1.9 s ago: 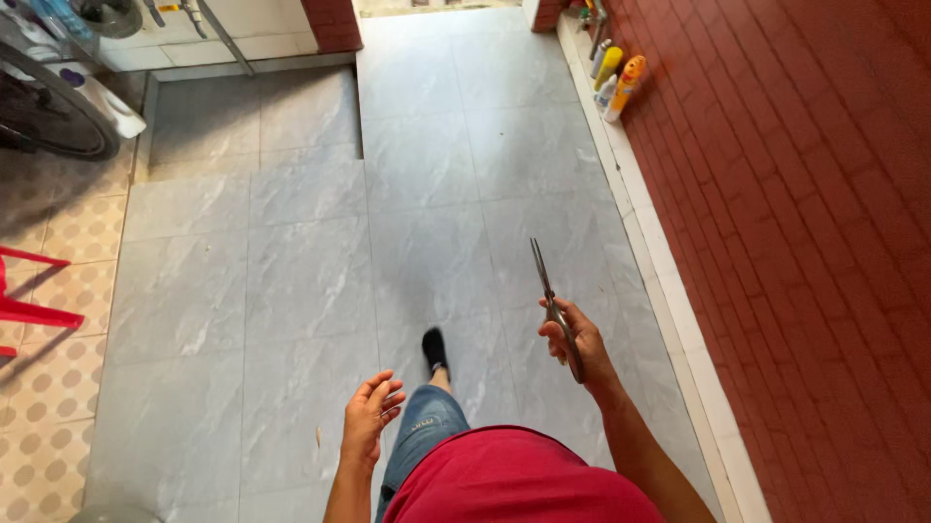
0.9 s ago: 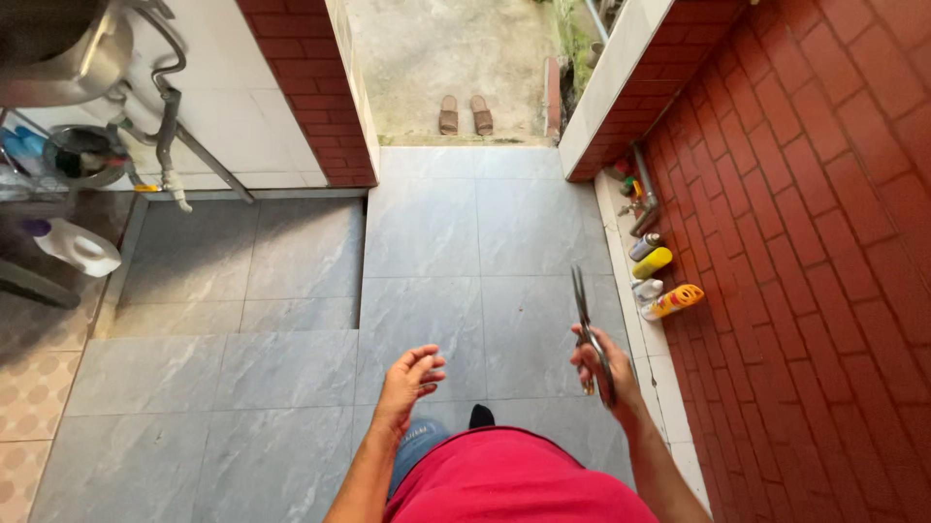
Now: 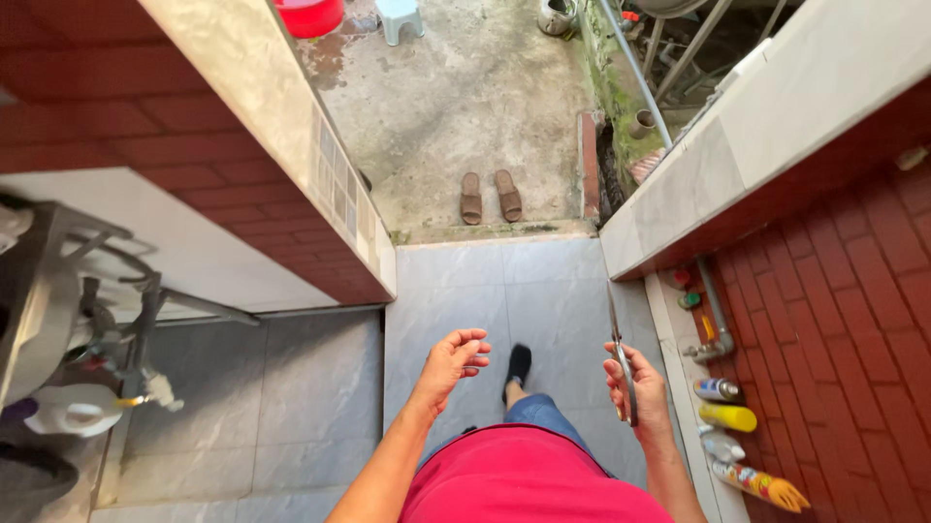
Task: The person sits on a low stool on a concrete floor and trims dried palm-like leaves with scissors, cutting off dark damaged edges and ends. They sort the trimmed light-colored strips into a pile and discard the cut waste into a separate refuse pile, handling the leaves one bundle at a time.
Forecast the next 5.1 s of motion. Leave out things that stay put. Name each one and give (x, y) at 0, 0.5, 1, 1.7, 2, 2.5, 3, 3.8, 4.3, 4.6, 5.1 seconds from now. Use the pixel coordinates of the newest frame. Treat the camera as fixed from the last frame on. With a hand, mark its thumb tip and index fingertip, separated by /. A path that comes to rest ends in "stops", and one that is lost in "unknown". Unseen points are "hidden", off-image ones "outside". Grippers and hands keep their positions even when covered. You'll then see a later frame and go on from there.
large metal scissors: (618, 349) (575, 181) (559, 96) (545, 80) (543, 89) (560, 97) (588, 73) (633, 51) (617, 13) outside outside
left hand: (474, 342)/(482, 336) (449, 228)/(453, 226) (430, 129)/(434, 130) (415, 91)/(419, 94) (410, 96)/(414, 99) (441, 86)/(446, 88) (474, 63)/(479, 66) (553, 40)/(558, 44) (534, 19)/(538, 23) outside outside
right hand: (609, 361)/(608, 345) (570, 191)/(567, 182) (553, 103)/(550, 103) (537, 86)/(539, 87) (535, 92)/(538, 94) (552, 100)/(555, 101) (583, 75)/(583, 77) (625, 56)/(630, 55) (614, 17)/(612, 19) outside outside

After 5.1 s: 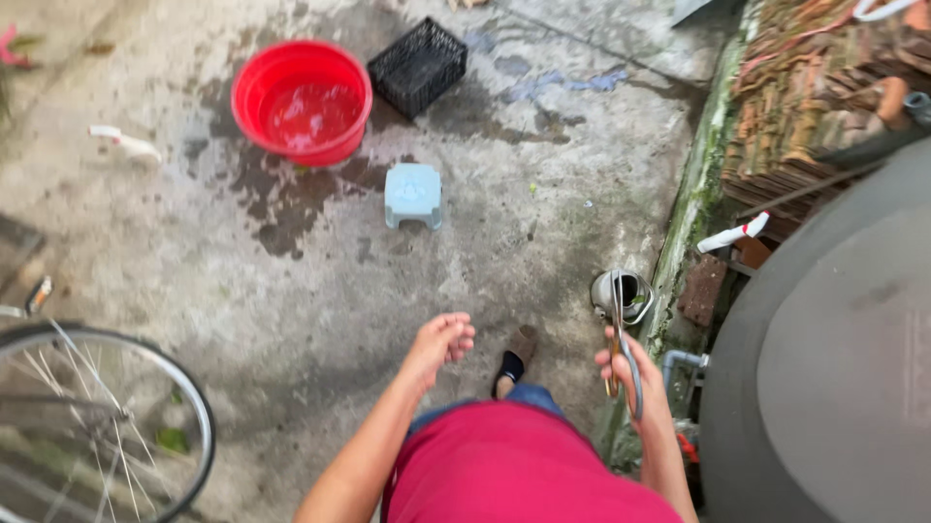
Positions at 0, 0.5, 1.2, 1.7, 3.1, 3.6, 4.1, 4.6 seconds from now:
large metal scissors: (620, 337) (620, 175) (533, 64) (503, 121) (542, 60) outside outside outside
light blue plastic stool: (413, 193) (413, 193) (413, 193) (413, 202) (402, 166) (411, 134) (424, 55) outside
left hand: (457, 321)/(466, 315) (482, 218)/(488, 215) (424, 138)/(427, 138) (404, 197)/(382, 198) (425, 166)/(395, 165) (433, 130)/(399, 138) (460, 48)/(428, 61) outside
right hand: (614, 361)/(611, 335) (624, 188)/(610, 175) (534, 66)/(528, 72) (501, 119)/(499, 128) (543, 62)/(538, 65) outside outside outside

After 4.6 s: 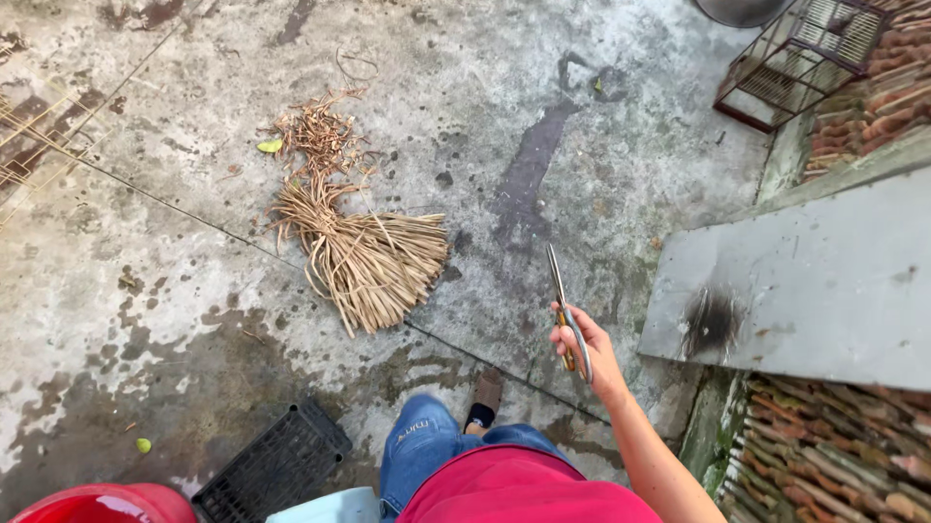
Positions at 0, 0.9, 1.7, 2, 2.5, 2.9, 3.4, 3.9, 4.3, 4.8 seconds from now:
large metal scissors: (564, 312) (506, 74) (419, 47) (401, 63) (410, 117) (397, 138) (354, 133) (357, 94) (373, 92) (376, 104)
light blue plastic stool: (327, 510) (405, 364) (537, 266) (512, 248) (516, 213) (497, 175) (473, 185) stops
single dried leaf strip: hidden hidden hidden hidden (362, 221) (362, 221) (362, 221) (361, 219) (349, 184) (356, 110)
left hand: (369, 478)/(327, 479) (415, 350)/(378, 387) (555, 263)/(539, 303) (543, 244)/(524, 273) (540, 214)/(538, 223) (508, 210)/(507, 217) (460, 235)/(459, 242) (377, 240)/(363, 246) (353, 209)/(349, 212) (353, 156)/(347, 155)
right hand: (560, 332)/(554, 309) (510, 77)/(497, 82) (425, 41)/(417, 58) (406, 60)/(402, 74) (413, 115)/(411, 126) (397, 135)/(399, 146) (361, 124)/(357, 143) (373, 87)/(358, 105) (387, 90)/(367, 98) (389, 103)/(368, 110)

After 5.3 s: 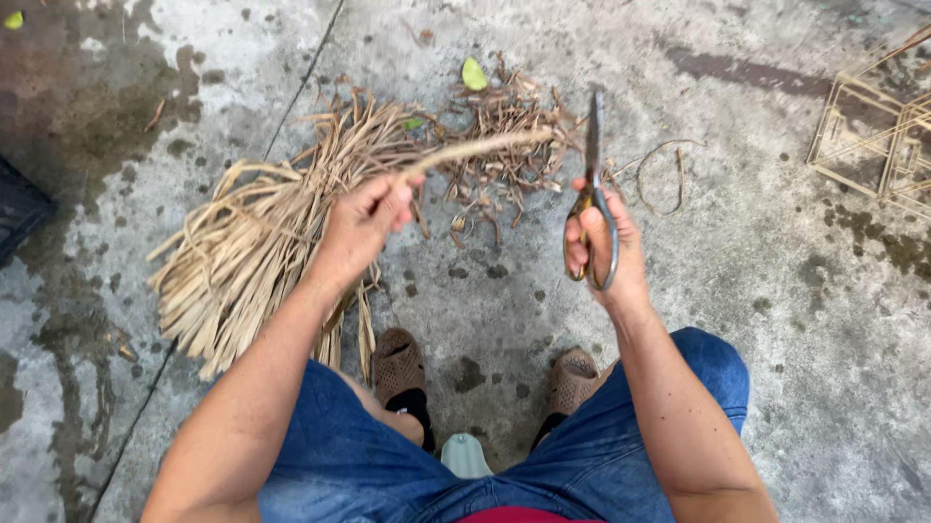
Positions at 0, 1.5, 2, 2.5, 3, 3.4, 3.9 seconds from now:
large metal scissors: (592, 189) (479, 287) (557, 207) (571, 199) (520, 229) (509, 231) (534, 219)
single dried leaf strip: (451, 153) (435, 251) (471, 276) (510, 293) (491, 285) stops
left hand: (407, 188)/(421, 177) (431, 183)/(437, 158) (478, 236)/(485, 223) (513, 255)/(520, 247) (489, 219)/(487, 216) stops
right hand: (588, 213)/(578, 186) (465, 308)/(465, 261) (520, 244)/(551, 194) (531, 242)/(559, 191) (491, 278)/(525, 212) (481, 276)/(509, 217) (502, 263)/(518, 218)

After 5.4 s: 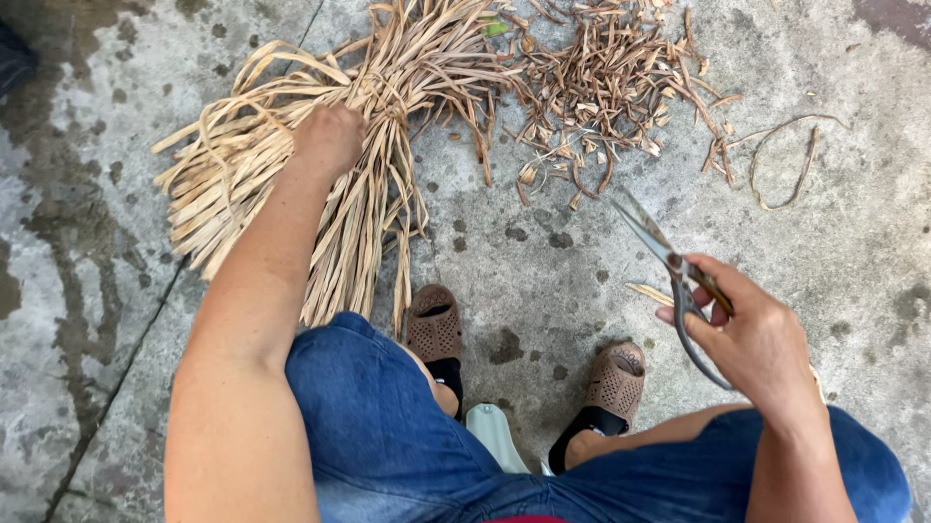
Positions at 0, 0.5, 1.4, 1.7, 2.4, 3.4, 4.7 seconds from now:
large metal scissors: (676, 266) (662, 284) (629, 304) (469, 198) (419, 156) (465, 236) (570, 119)
tied bundle of dried leaves: (320, 160) (320, 141) (321, 152) (309, 153) (309, 153) (321, 151) (292, 245)
left hand: (358, 131)/(354, 130) (391, 204)/(404, 192) (379, 128)/(374, 126) (375, 128)/(375, 127) (378, 143)/(376, 138) (391, 117)/(392, 88) (267, 109)/(277, 39)
right hand: (663, 313)/(692, 258) (651, 326)/(676, 277) (605, 308)/(617, 270) (477, 196)/(455, 198) (425, 146)/(409, 161) (459, 238)/(453, 237) (538, 230)/(547, 97)

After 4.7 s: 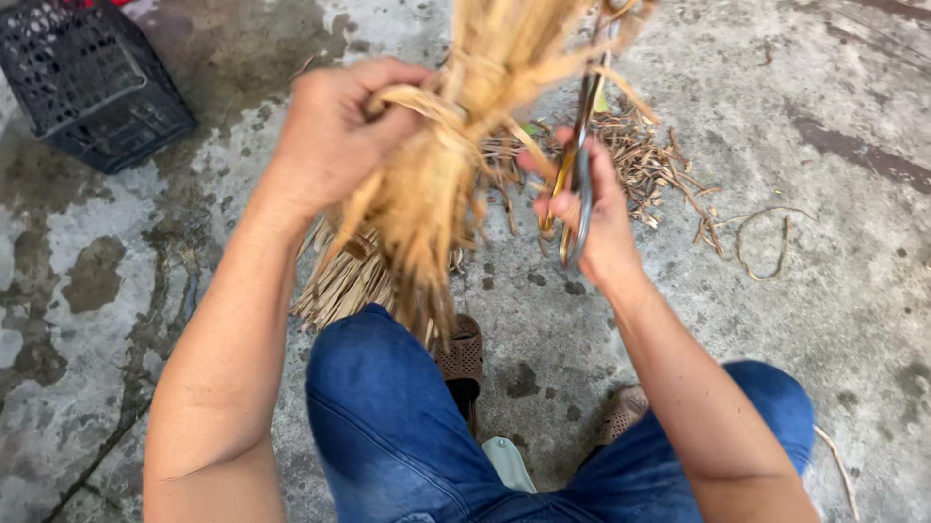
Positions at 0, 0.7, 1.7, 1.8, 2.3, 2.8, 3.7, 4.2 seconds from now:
large metal scissors: (579, 142) (706, 165) (679, 178) (675, 176) (673, 185) (697, 178) (832, 193) (617, 197)
tied bundle of dried leaves: (444, 138) (661, 158) (653, 173) (647, 173) (628, 180) (597, 167) (559, 141) (596, 169)
left hand: (416, 111)/(430, 79) (605, 214)/(619, 167) (629, 241)/(637, 195) (633, 222)/(622, 164) (631, 157)/(617, 139) (609, 162)/(602, 141) (573, 100)/(564, 91) (615, 147)/(602, 137)
right hand: (558, 201)/(565, 138) (653, 185)/(686, 161) (642, 200)/(671, 167) (635, 200)/(664, 169) (617, 203)/(660, 184) (633, 192)/(668, 177) (790, 186)/(835, 174) (592, 216)/(631, 183)

